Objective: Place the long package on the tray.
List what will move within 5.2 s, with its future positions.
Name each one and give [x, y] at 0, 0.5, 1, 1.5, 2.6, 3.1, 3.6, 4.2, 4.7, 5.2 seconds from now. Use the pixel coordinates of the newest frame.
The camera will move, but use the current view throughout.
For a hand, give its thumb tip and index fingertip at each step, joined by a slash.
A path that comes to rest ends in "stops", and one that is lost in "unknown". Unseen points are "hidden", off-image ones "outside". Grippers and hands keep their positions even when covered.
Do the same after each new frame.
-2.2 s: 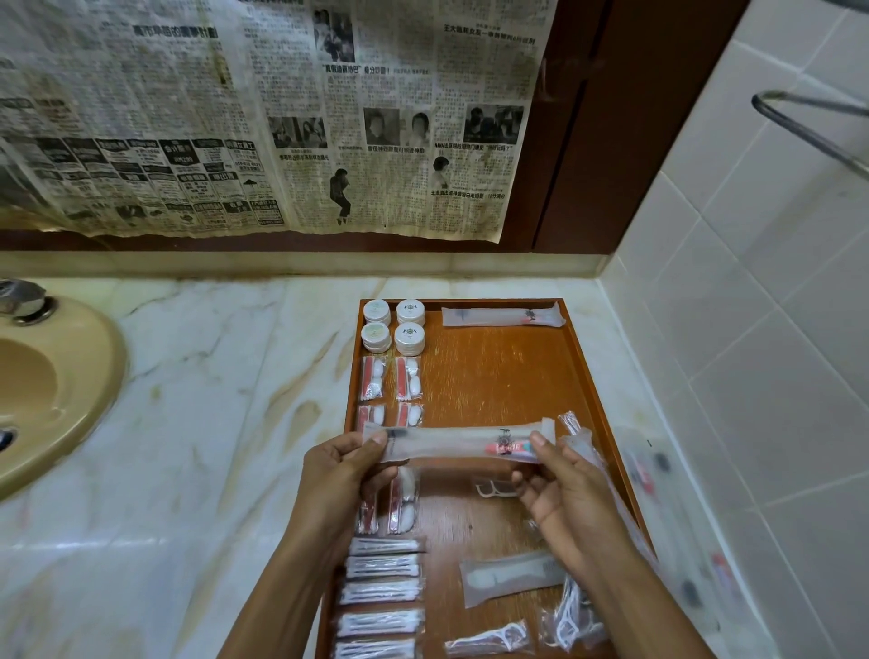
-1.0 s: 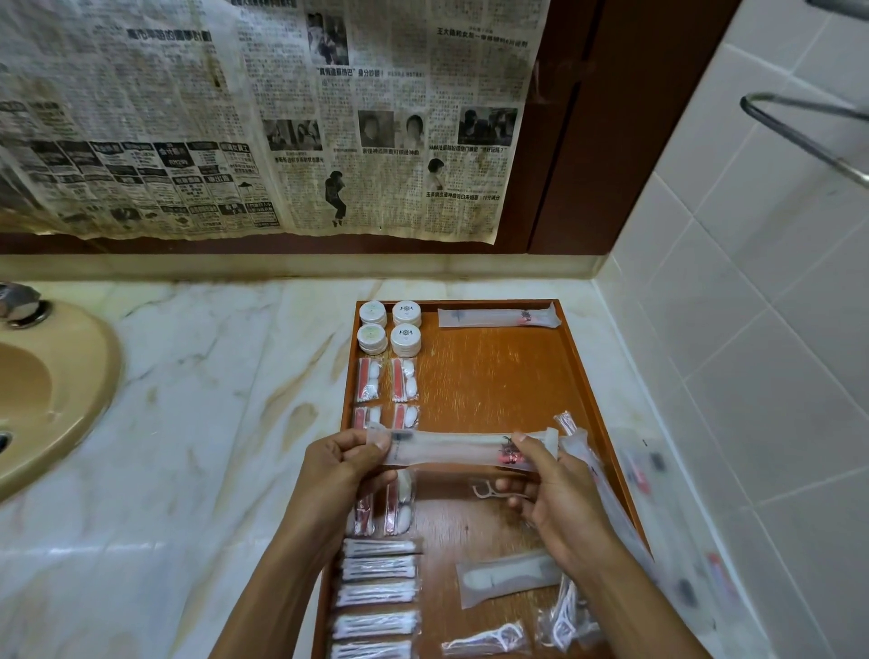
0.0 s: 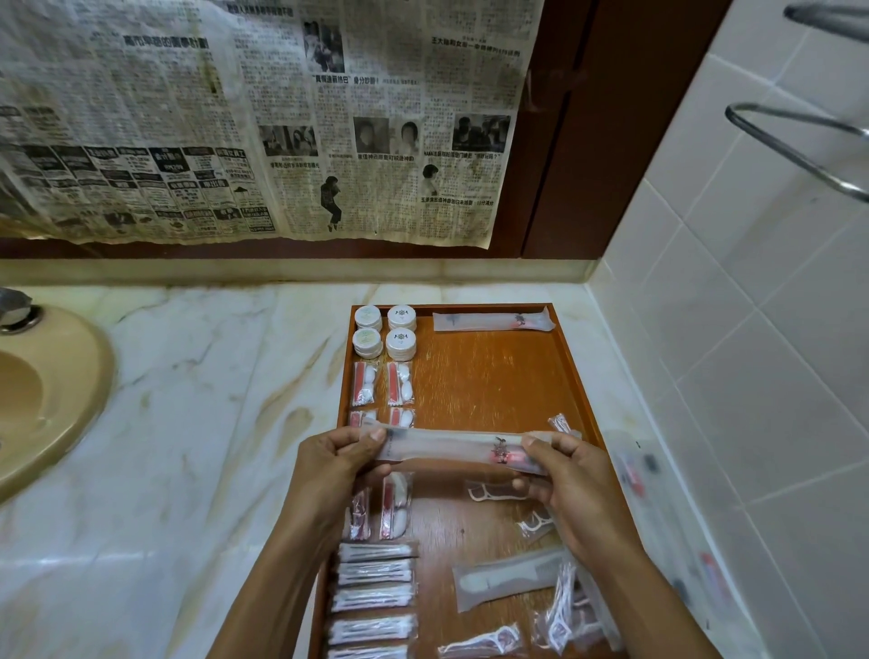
toothbrush kit in frosted wrapper: [459, 447] [466, 432] [494, 369] [495, 350] [498, 344] stops
toothbrush kit in frosted wrapper: [603, 515] [603, 515] [603, 515] [603, 515] [603, 515] [600, 528] [594, 509] [544, 531] [527, 498] [492, 456]
white comb in frosted wrapper: [595, 595] [595, 595] [595, 595] [595, 595] [595, 595] [595, 595] [575, 562] [619, 566] stops
left hand: [383, 432]/[391, 440] [393, 419]/[402, 425] [427, 345]/[426, 362] [434, 326]/[425, 329] [445, 325]/[431, 331] [530, 441]/[515, 447] [520, 490]/[508, 505] [500, 507]/[497, 512] [540, 564]/[543, 538] [562, 477]/[563, 482]
right hand: [524, 442]/[515, 443] [543, 428]/[533, 424] [559, 352]/[556, 354] [550, 327]/[553, 332] [560, 317]/[565, 320] [583, 469]/[598, 493] [605, 497]/[607, 508] [582, 543]/[564, 502] [606, 456]/[598, 425] [585, 493]/[582, 488]

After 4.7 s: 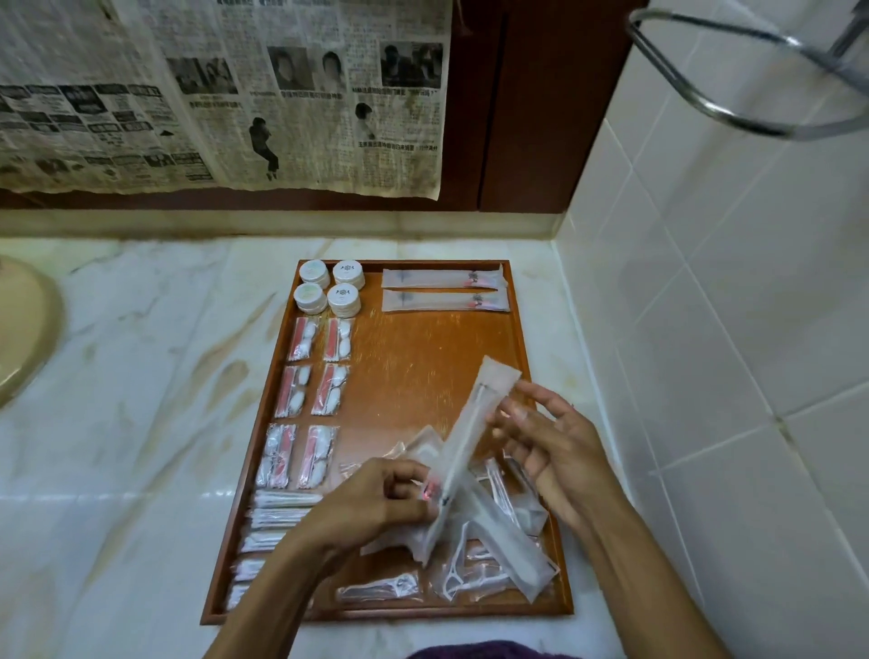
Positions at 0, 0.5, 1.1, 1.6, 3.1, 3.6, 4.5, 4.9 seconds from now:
toothbrush kit in frosted wrapper: [459, 455] [429, 414] [437, 433] [429, 432] [445, 425] [466, 431] [452, 432] [447, 427]
left hand: [434, 517]/[444, 493] [468, 435]/[469, 440] [407, 413]/[399, 404] [387, 395]/[393, 399] [389, 416]/[391, 397] [418, 422]/[417, 417] [385, 421]/[401, 422] [376, 417]/[388, 422]
right hand: [509, 415]/[513, 385] [490, 452]/[488, 446] [513, 451]/[497, 450] [497, 450]/[495, 429] [495, 438]/[494, 428] [493, 446]/[506, 427] [509, 425]/[498, 426] [504, 428]/[496, 424]

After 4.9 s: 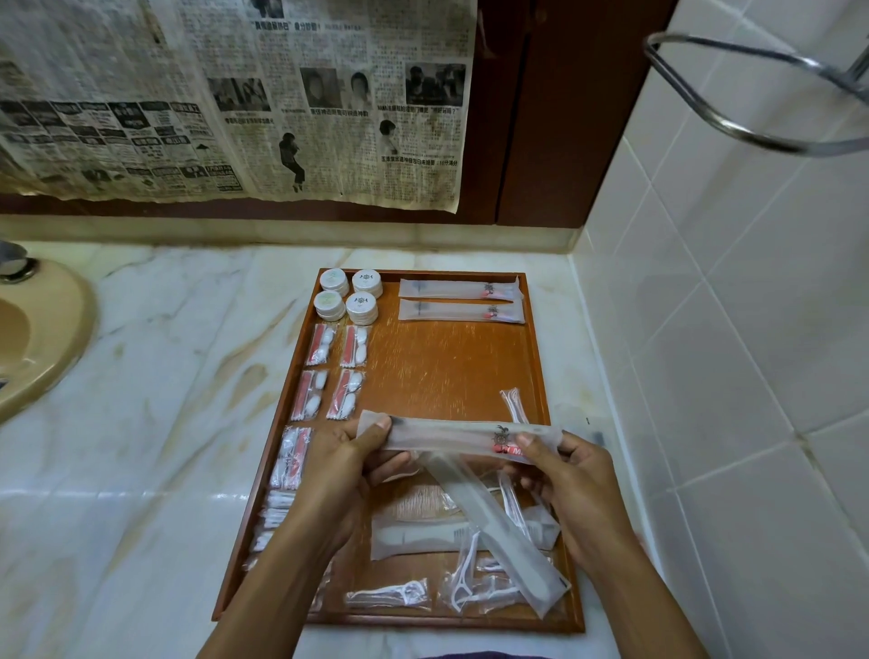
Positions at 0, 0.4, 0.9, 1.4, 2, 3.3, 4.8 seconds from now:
toothbrush kit in frosted wrapper: [459, 438] [458, 437] [453, 382] [454, 330] [463, 334] stops
left hand: [390, 422]/[402, 428] [387, 422]/[391, 411] [389, 362]/[382, 371] [401, 302]/[378, 330] [412, 328]/[388, 334] [413, 323]/[394, 329] [437, 457]/[449, 431]
right hand: [517, 439]/[509, 434] [522, 436]/[513, 433] [529, 378]/[525, 389] [512, 324]/[516, 328] [522, 323]/[531, 326] [485, 348]/[482, 343] [546, 488]/[537, 472]

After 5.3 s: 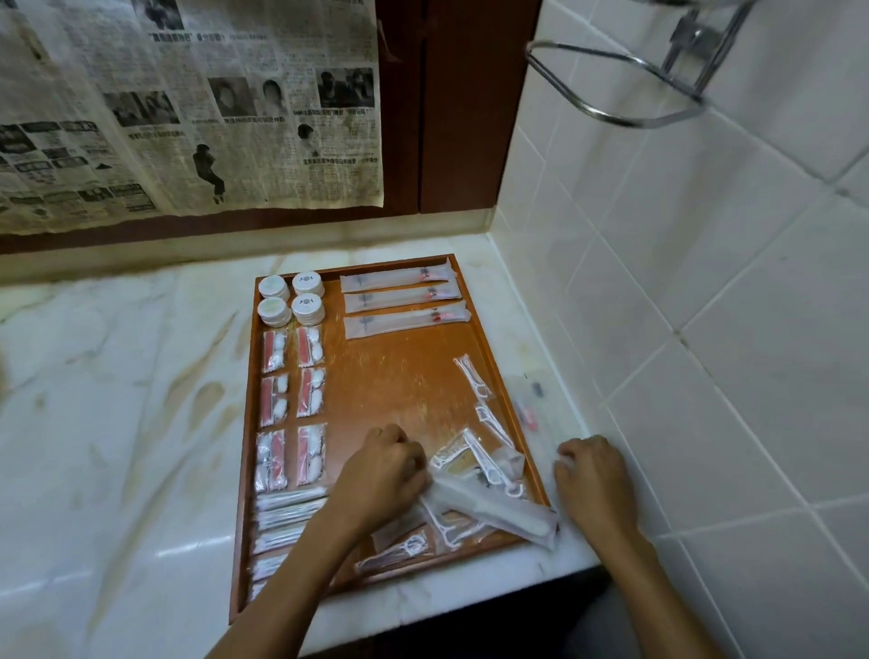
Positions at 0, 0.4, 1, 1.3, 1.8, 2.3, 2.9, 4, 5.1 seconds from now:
toothbrush kit in frosted wrapper: [547, 459] [549, 456] [459, 434] [447, 445] [421, 446] [384, 408] [409, 440] [405, 433] [410, 417]
white comb in frosted wrapper: [486, 505] [490, 510] [463, 478] stops
left hand: [431, 467]/[428, 459] [436, 463]/[437, 456] [372, 390]/[393, 400] [393, 444]/[379, 413] [377, 491]/[392, 453] [418, 432]/[405, 439] [360, 405]/[336, 393] [338, 409]/[348, 411] [332, 401]/[348, 404]
right hand: [562, 471]/[563, 460] [554, 457]/[564, 467] [481, 443]/[480, 444] [468, 452]/[461, 448] [461, 409]/[474, 364] [418, 441]/[417, 430] [459, 460]/[450, 468] [461, 428]/[459, 452] [477, 402]/[456, 415]

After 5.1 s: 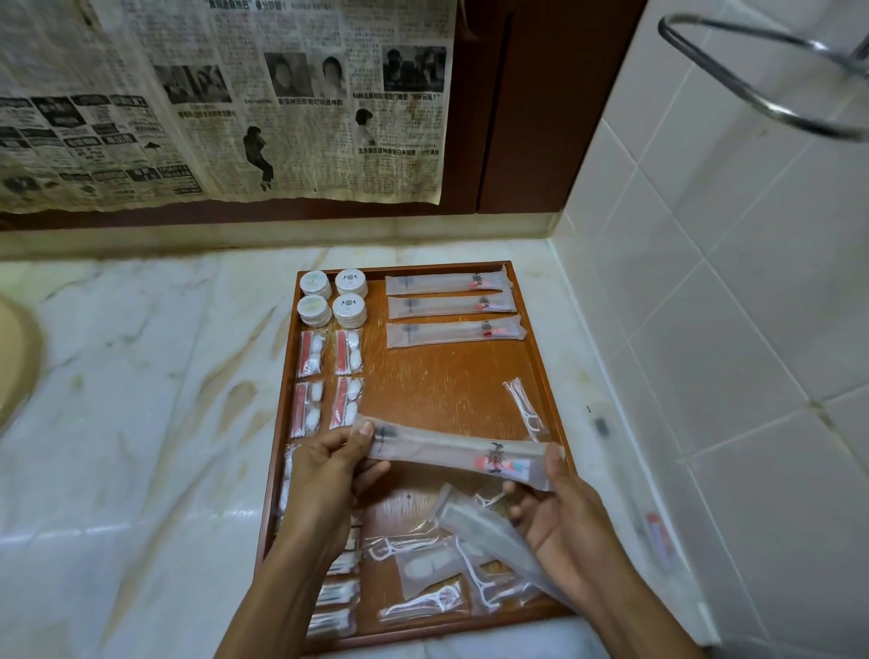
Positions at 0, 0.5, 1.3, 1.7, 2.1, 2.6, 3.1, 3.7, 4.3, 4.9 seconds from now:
toothbrush kit in frosted wrapper: [455, 452] [475, 451] [464, 450] [454, 447] [460, 447] [458, 448] [457, 457] [456, 456] [458, 394] [457, 357]
left hand: [370, 426]/[387, 430] [388, 424]/[402, 429] [378, 423]/[390, 424] [368, 421]/[380, 423] [375, 421]/[388, 436] [376, 416]/[387, 428] [381, 425]/[385, 434] [378, 424]/[384, 428] [385, 376]/[386, 390] [390, 343]/[388, 358]
right hand: [537, 449]/[507, 456] [477, 466]/[482, 457] [492, 456]/[489, 453] [519, 443]/[501, 451] [532, 442]/[518, 441] [531, 448]/[515, 446] [528, 457]/[521, 454] [534, 460]/[525, 452] [535, 385]/[536, 378] [515, 347]/[515, 337]

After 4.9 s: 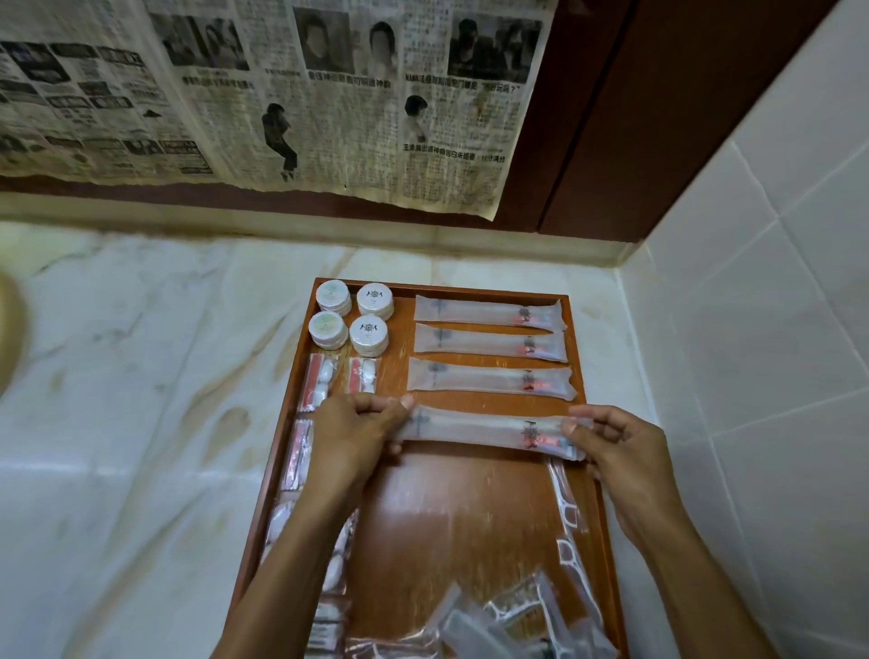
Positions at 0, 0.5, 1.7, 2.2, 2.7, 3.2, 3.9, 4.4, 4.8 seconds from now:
toothbrush kit in frosted wrapper: [492, 431] [502, 421] [492, 415] [491, 413] [492, 414] [490, 423] stops
toothbrush kit in frosted wrapper: [683, 609] [683, 609] [683, 609] [683, 609] [683, 609] [683, 609] [544, 571] [468, 547] [465, 536]
left hand: [411, 396]/[407, 412] [432, 402]/[418, 394] [435, 395]/[412, 375] [434, 391]/[411, 384] [425, 393]/[402, 375] [519, 528]/[521, 508] [494, 565]/[496, 572] [375, 548]/[384, 525] [380, 537]/[382, 503]
right hand: [565, 423]/[566, 409] [586, 416]/[590, 405] [561, 408]/[574, 397] [560, 404]/[574, 393] [610, 411]/[612, 401] [693, 600]/[696, 588] [561, 615]/[546, 571] [553, 616]/[555, 570] [532, 602]/[534, 581]

